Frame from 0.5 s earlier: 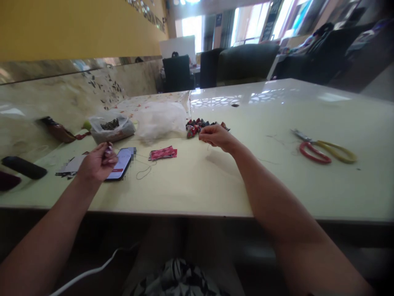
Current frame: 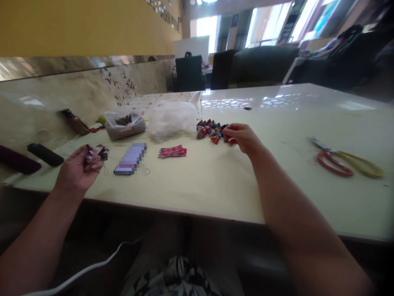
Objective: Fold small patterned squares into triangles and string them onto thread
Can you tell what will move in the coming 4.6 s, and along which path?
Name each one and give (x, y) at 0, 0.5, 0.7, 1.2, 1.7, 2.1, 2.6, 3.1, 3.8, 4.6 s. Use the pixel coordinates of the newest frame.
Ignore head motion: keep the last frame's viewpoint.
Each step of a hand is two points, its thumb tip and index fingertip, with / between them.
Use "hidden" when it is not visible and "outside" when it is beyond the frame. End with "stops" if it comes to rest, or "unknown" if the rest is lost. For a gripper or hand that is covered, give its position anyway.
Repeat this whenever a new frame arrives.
dark purple patterned fabric piece: (103, 149) (77, 154) (111, 147) (176, 142) (177, 148) stops
needle with long thread: (147, 170) (142, 170) (184, 164) (192, 159) (187, 158) stops
right hand: (220, 131)/(224, 133) (264, 114)/(273, 117) (263, 117)/(272, 116) (198, 137)/(202, 140) (192, 146)/(192, 150) (192, 143)/(191, 149) (191, 144)/(190, 150) (191, 144)/(191, 150) (191, 146)/(191, 152) (186, 148)/(189, 152)

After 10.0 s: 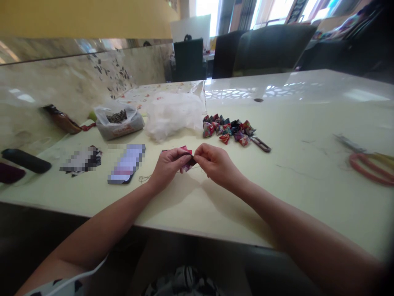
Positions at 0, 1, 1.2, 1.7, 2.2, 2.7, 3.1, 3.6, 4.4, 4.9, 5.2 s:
dark purple patterned fabric piece: (189, 161) (187, 159) (188, 159) (188, 160) (188, 160) (189, 161) (190, 161) (191, 163) (190, 163) (194, 171) (190, 164)
needle with long thread: (193, 168) (192, 168) (193, 168) (194, 168) (194, 168) (194, 167) (195, 168) (196, 169) (200, 167) (147, 178) (201, 167)
left hand: (193, 156)/(191, 160) (191, 158)/(191, 157) (191, 158)/(191, 158) (194, 159)/(190, 159) (196, 159)/(189, 161) (194, 158)/(188, 159) (196, 160)/(189, 161) (196, 160)/(189, 163) (193, 157)/(190, 163) (199, 167)/(194, 169) (195, 161)/(192, 162)
right hand: (195, 156)/(199, 162) (199, 156)/(196, 159) (198, 156)/(196, 161) (197, 156)/(197, 162) (194, 155)/(196, 159) (198, 155)/(198, 161) (196, 157)/(197, 163) (194, 155)/(198, 159) (201, 151)/(202, 154) (192, 160)/(199, 166) (197, 149)/(200, 158)

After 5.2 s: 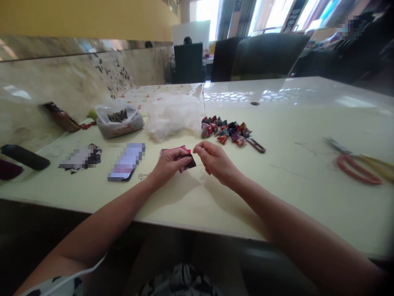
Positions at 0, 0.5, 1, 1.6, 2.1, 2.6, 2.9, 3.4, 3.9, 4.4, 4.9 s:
dark purple patterned fabric piece: (189, 162) (187, 159) (187, 159) (189, 161) (188, 161) (191, 169) (193, 154) (198, 148) (188, 152) (191, 165) (184, 153)
needle with long thread: (199, 165) (194, 166) (195, 166) (195, 166) (198, 166) (146, 175) (192, 168) (191, 166) (192, 168) (206, 175) (195, 168)
left hand: (194, 159)/(190, 161) (190, 155)/(189, 155) (191, 156)/(190, 156) (193, 156)/(189, 158) (191, 156)/(187, 161) (196, 164)/(191, 167) (184, 148)/(185, 149) (175, 142)/(174, 144) (187, 151)/(188, 153) (193, 163)/(187, 162) (184, 149)/(179, 152)
right hand: (196, 148)/(198, 156) (197, 152)/(197, 157) (197, 153)/(197, 157) (191, 152)/(198, 156) (195, 150)/(199, 156) (190, 157)/(196, 162) (200, 147)/(204, 153) (205, 142)/(211, 146) (197, 148)/(201, 154) (197, 147)/(194, 150) (196, 151)/(211, 156)

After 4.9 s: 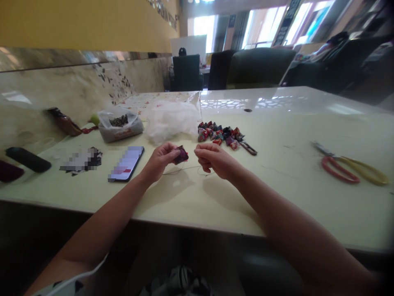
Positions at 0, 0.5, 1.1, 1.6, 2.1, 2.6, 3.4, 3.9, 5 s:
dark purple patterned fabric piece: (181, 155) (188, 171) (186, 164) (186, 164) (184, 161) (184, 162) (182, 158) (180, 154) (171, 142)
needle with long thread: (191, 168) (201, 178) (200, 175) (200, 174) (196, 168) (196, 169) (192, 168) stops
left hand: (181, 151)/(176, 154) (190, 166)/(187, 168) (185, 158)/(179, 161) (186, 158)/(181, 163) (184, 157)/(179, 159) (185, 158)/(179, 160) (184, 153)/(177, 156) (181, 148)/(173, 151) (174, 135)/(163, 136)
right hand: (192, 152)/(206, 157) (183, 165)/(185, 164) (186, 158)/(192, 166) (185, 159)/(187, 162) (191, 152)/(204, 159) (189, 153)/(186, 146) (193, 152)/(200, 156) (199, 147)/(202, 150) (230, 130)/(233, 130)

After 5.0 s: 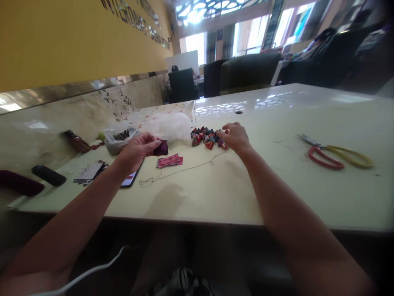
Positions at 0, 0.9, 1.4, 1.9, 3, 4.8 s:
dark purple patterned fabric piece: (161, 148) (174, 138) (156, 143) (120, 146) (180, 154) (173, 156)
needle with long thread: (185, 169) (173, 177) (201, 166) hidden (227, 152) (227, 152)
left hand: (163, 141)/(155, 144) (173, 131)/(168, 136) (155, 137)/(150, 140) (125, 138)/(118, 141) (177, 148)/(184, 152) (170, 150)/(173, 150)
right hand: (216, 133)/(220, 132) (182, 156)/(178, 144) (218, 125)/(221, 129) unknown

